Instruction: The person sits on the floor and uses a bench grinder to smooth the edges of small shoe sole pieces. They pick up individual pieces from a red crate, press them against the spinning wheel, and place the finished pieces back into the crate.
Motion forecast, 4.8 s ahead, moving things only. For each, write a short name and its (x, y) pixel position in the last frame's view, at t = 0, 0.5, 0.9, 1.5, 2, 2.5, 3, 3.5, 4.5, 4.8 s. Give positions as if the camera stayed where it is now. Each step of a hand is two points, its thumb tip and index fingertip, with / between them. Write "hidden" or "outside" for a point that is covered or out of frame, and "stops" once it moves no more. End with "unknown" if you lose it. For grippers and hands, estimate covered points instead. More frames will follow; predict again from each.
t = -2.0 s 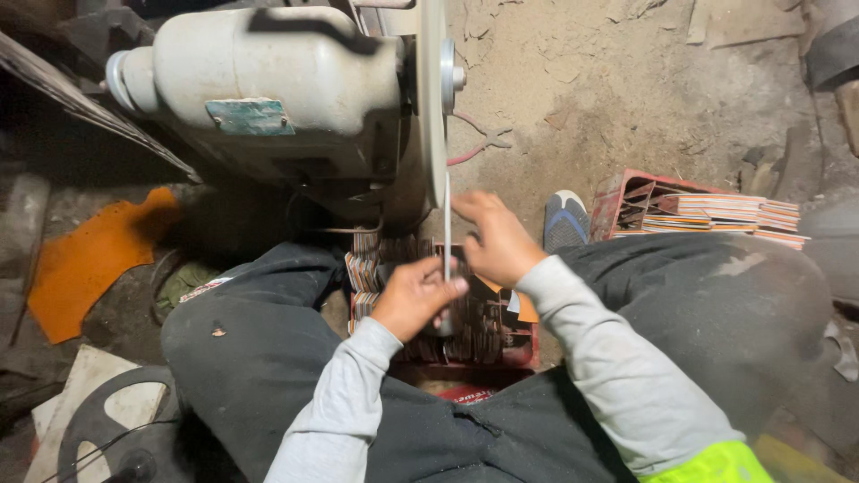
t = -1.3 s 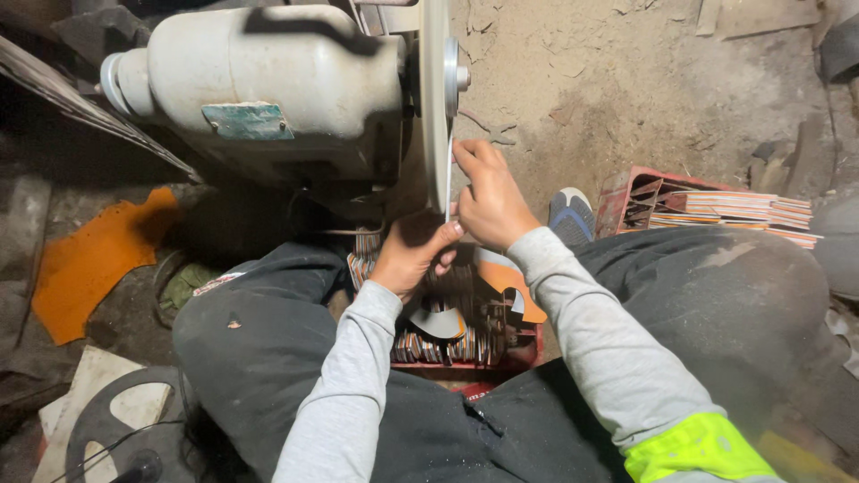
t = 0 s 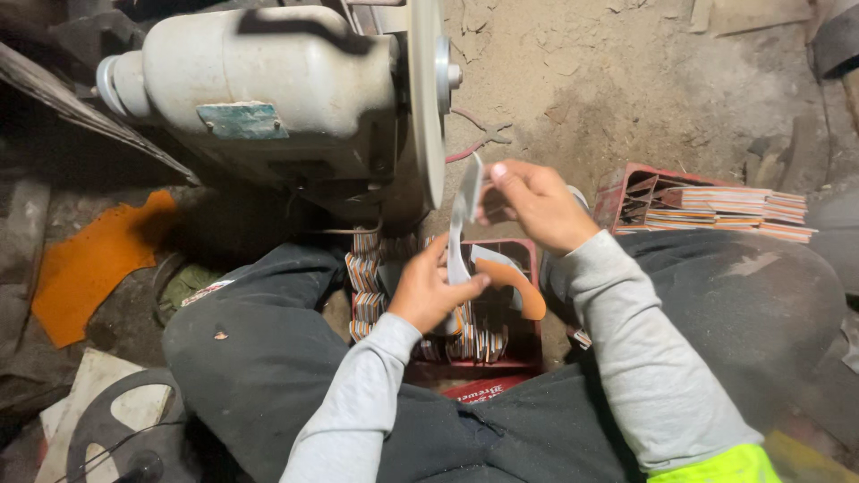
white curved sole piece: (463, 217) (440, 185) (443, 228) (441, 189) (444, 234) (444, 185) (446, 236) (448, 193) (459, 250) (470, 205)
left hand: (485, 283)/(464, 233) (461, 231)/(459, 204) (471, 287)/(452, 245) (461, 239)/(462, 213) (465, 291)/(445, 242) (463, 246)/(464, 221) (457, 292)/(430, 241) (465, 262)/(457, 219) (441, 288)/(423, 240) (484, 279)/(451, 241)
right hand: (490, 174)/(476, 181) (471, 177)/(444, 142) (473, 218)/(448, 204) (464, 179)/(443, 155) (475, 231)/(459, 225) (459, 184)/(444, 157) (473, 253)/(458, 234) (464, 198)/(445, 158) (493, 240)/(487, 225) (480, 226)/(497, 215)

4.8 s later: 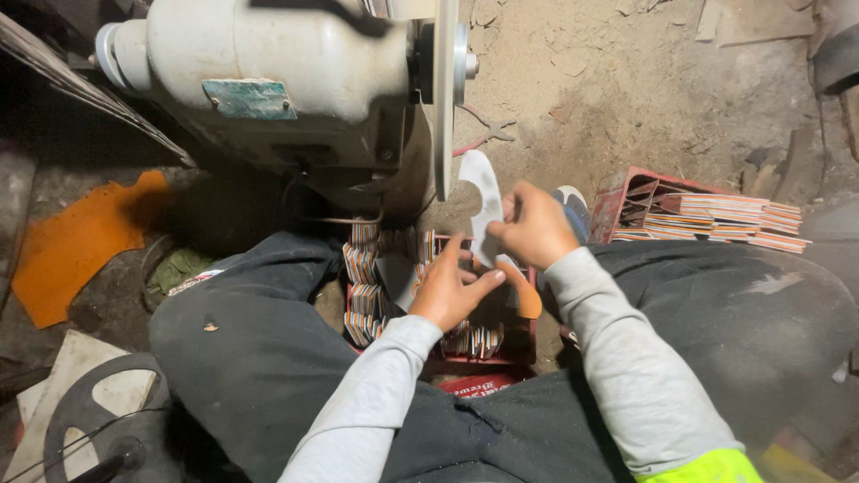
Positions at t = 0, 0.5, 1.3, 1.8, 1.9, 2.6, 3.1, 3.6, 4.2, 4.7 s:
white curved sole piece: (485, 204) (461, 171) (476, 221) (467, 179) (463, 175) (477, 228) (469, 254) (492, 262) hidden hidden
stack of orange and grey sole pieces: (518, 283) (518, 283) (518, 283) (518, 283) (518, 283) (518, 283) (518, 283) (518, 283) (515, 233) (480, 308)
left hand: (493, 280)/(462, 239) (470, 227)/(474, 205) (461, 276)/(448, 231) (471, 226)/(474, 205) (468, 222)/(474, 204) (447, 275)/(442, 231) (453, 256)/(446, 237) (462, 268)/(448, 240) (470, 264)/(452, 236) (411, 261)/(415, 258)
right hand: (493, 226)/(511, 216) (485, 185)/(471, 144) (519, 227)/(502, 210) (487, 189)/(472, 133) (483, 190)/(472, 129) (519, 245)/(499, 204) (498, 260)/(498, 248) (511, 294)/(529, 261) (508, 262)/(514, 246) (464, 325)/(462, 293)

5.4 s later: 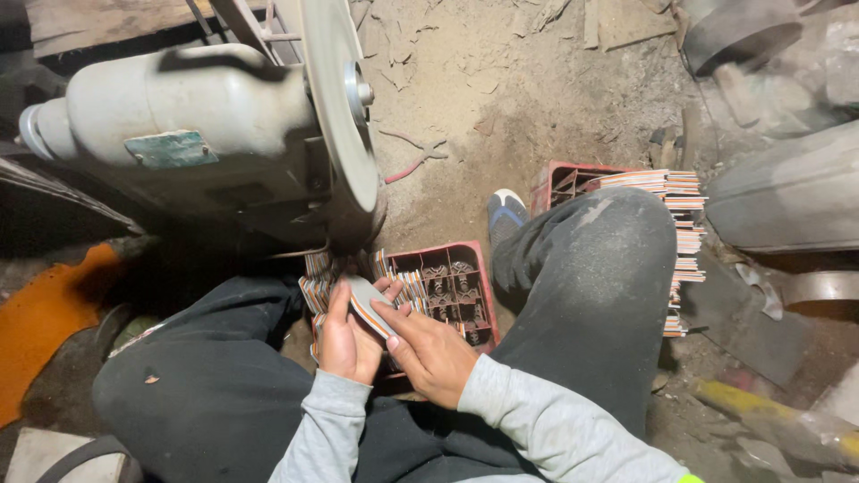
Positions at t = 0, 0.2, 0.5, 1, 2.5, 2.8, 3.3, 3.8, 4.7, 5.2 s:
stack of orange and grey sole pieces: (369, 309) (371, 310) (381, 309) (451, 308) (632, 181) (599, 210) (599, 197) (611, 190) (611, 192) (610, 198)
left hand: (340, 284)/(361, 276) (344, 283)/(354, 278) (368, 280)/(368, 269) (452, 330)/(430, 267) (408, 332)/(397, 310) (416, 337)/(405, 312) (414, 351)/(403, 329) (415, 351)/(403, 330) (417, 353)/(404, 331) (418, 358)/(406, 333)
right hand: (393, 342)/(377, 302) (389, 342)/(375, 301) (397, 335)/(386, 291) (450, 297)/(445, 282) (640, 203)/(643, 190) (609, 232)/(610, 221) (622, 210)/(618, 196) (643, 208)/(632, 197) (627, 209)/(621, 196) (629, 215)/(612, 209)

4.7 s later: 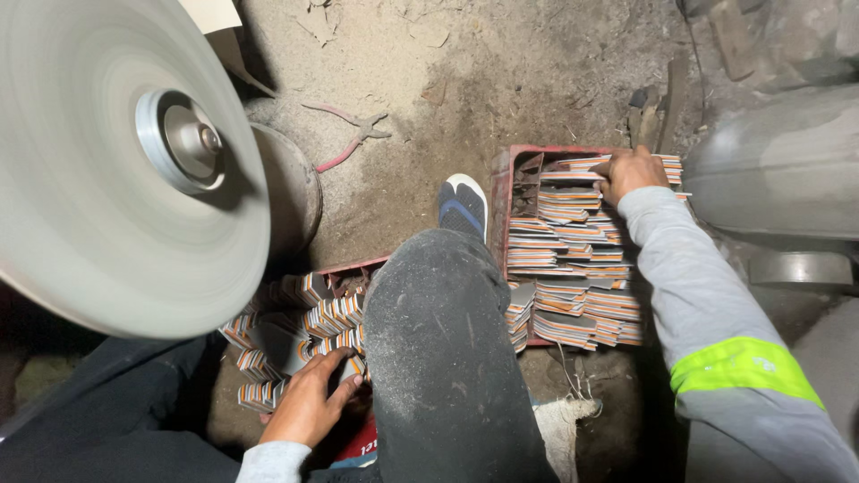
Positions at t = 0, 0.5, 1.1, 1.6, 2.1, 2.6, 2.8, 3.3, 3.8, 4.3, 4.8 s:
white curved sole piece: (285, 346) (285, 346) (285, 346) (279, 378) (280, 367) (333, 217) (318, 197) (329, 190) (296, 210) (281, 265) (243, 243)
left hand: (358, 378)/(345, 350) (361, 382)/(347, 350) (293, 337)/(280, 318) (241, 344)/(237, 331) (242, 350)/(231, 332) outside outside/(212, 477) outside/(194, 470) outside/(182, 468) (309, 340)/(280, 285) (295, 300)/(291, 272)
right hand: (598, 185)/(593, 168) (601, 187)/(583, 179) (603, 107)/(616, 84) (310, 364)/(294, 347) (314, 374)/(317, 344) (339, 269)/(350, 254) (330, 257)/(344, 239) (339, 251)/(353, 230) (307, 270)/(320, 252) (286, 314)/(293, 294) (255, 251)/(231, 203)

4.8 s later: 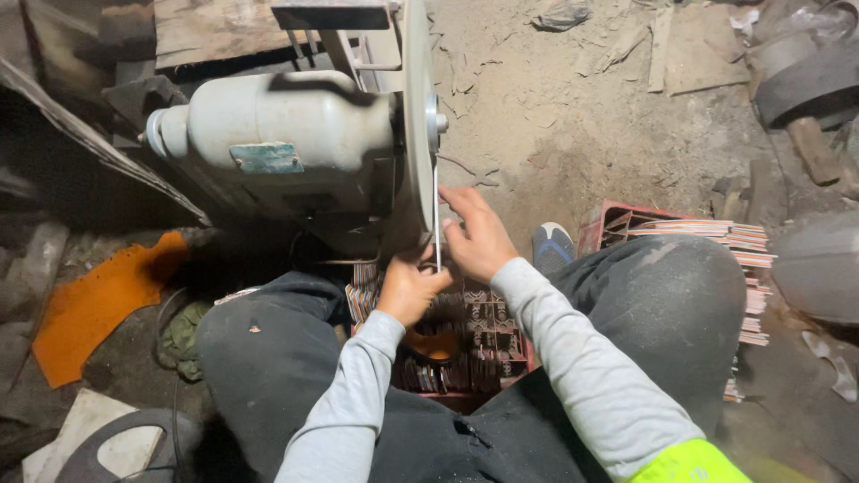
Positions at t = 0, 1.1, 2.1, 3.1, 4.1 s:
white curved sole piece: (436, 219) (448, 220) (444, 217) (466, 243) (459, 265)
left hand: (455, 273)/(452, 254) (458, 285)/(456, 263) (450, 280)/(450, 261) (460, 305)/(447, 267) (448, 327)/(441, 289)
right hand: (450, 221)/(442, 186) (469, 239)/(450, 204) (458, 238)/(440, 201) (474, 250)/(466, 233) (480, 287)/(458, 263)

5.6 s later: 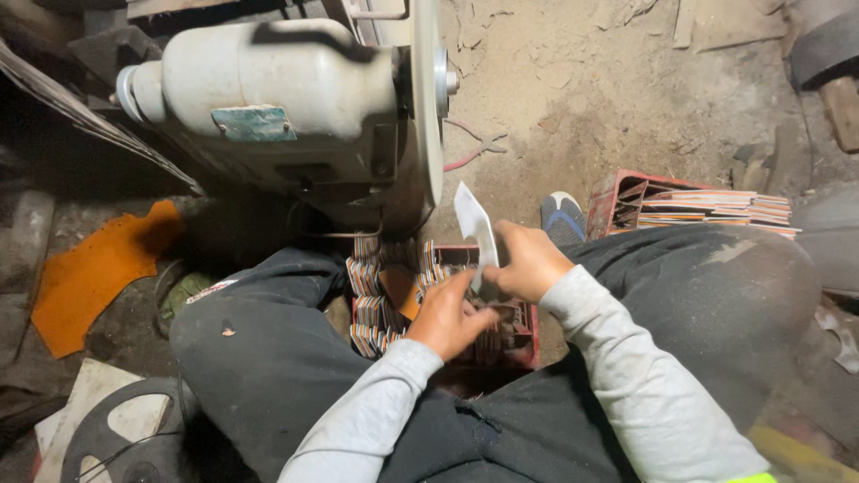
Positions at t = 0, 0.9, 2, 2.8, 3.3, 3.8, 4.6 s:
white curved sole piece: (476, 231) (438, 188) (437, 183) (477, 260) (441, 192) (442, 229) (439, 201)
left hand: (498, 315)/(480, 274) (445, 242)/(449, 225) (443, 234)/(448, 222) (475, 298)/(444, 243) (453, 234)/(453, 213) (455, 273)/(446, 244) (450, 252)/(458, 236)
right hand: (487, 269)/(499, 239) (456, 209)/(442, 163) (449, 203)/(440, 155) (497, 242)/(505, 232) (468, 196)/(446, 168) (466, 228)/(454, 216) (461, 212)/(445, 183)

